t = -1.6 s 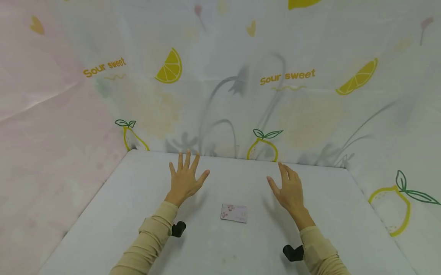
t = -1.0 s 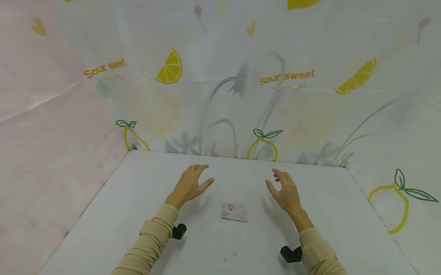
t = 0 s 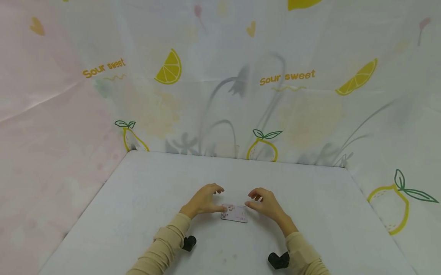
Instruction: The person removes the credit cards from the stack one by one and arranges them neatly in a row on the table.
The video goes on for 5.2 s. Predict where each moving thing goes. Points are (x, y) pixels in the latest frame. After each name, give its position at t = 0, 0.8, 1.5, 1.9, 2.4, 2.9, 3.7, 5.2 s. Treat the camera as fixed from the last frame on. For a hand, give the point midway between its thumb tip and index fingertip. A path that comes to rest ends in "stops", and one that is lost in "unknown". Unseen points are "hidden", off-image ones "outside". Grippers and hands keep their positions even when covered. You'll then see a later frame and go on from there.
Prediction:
pink floral credit card: (234, 213) (234, 213) (235, 212) (235, 212) (235, 211) (234, 209) (221, 195) (181, 176)
left hand: (222, 202) (224, 213) (224, 213) (225, 213) (225, 212) (223, 210) (207, 196) (167, 176)
right hand: (244, 201) (238, 215) (239, 214) (240, 214) (238, 213) (237, 211) (223, 199) (182, 179)

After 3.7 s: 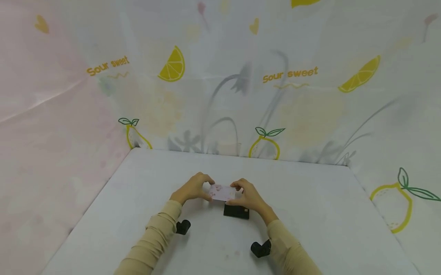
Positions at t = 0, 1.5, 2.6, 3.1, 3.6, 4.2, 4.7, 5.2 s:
pink floral credit card: (223, 192) (183, 173) (176, 179) (175, 182) stops
left hand: (209, 193) (170, 173) (163, 179) (164, 182) stops
right hand: (225, 196) (184, 176) (177, 181) stops

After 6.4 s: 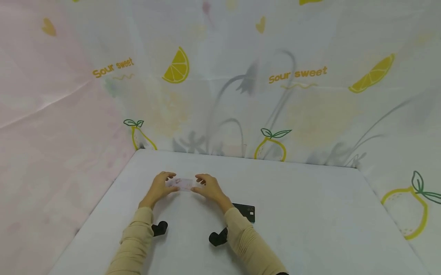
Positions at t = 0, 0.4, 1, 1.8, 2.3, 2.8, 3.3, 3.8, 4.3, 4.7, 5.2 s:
left hand: (173, 182) (182, 183) (192, 190) (208, 198) (222, 204) (229, 209) stops
right hand: (189, 183) (197, 184) (209, 188) (230, 198) (243, 205) (249, 210) (248, 213) stops

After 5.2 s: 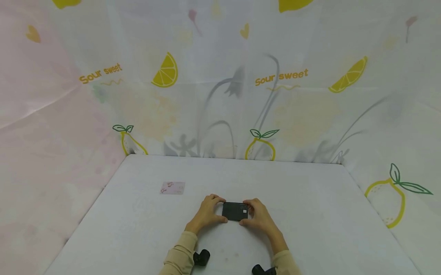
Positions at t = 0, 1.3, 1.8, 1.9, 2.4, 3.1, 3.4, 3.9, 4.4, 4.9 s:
black credit card: (235, 211) (224, 194) (215, 188) (214, 187) (208, 184) (201, 187) (199, 187) stops
left hand: (223, 211) (211, 194) (203, 189) (202, 188) (196, 186) (189, 187) (187, 188) (184, 188) stops
right hand: (238, 213) (227, 196) (218, 190) (217, 189) (211, 187) (203, 189) (201, 189) unknown

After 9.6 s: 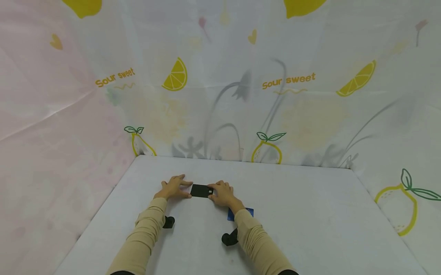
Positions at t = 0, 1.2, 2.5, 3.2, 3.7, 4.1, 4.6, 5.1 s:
left hand: (187, 190) (187, 190) (196, 188) (209, 192) (217, 198) (222, 204) (225, 208) (227, 212)
right hand: (204, 193) (204, 192) (209, 189) (219, 194) (229, 200) (239, 207) (242, 213) (242, 216)

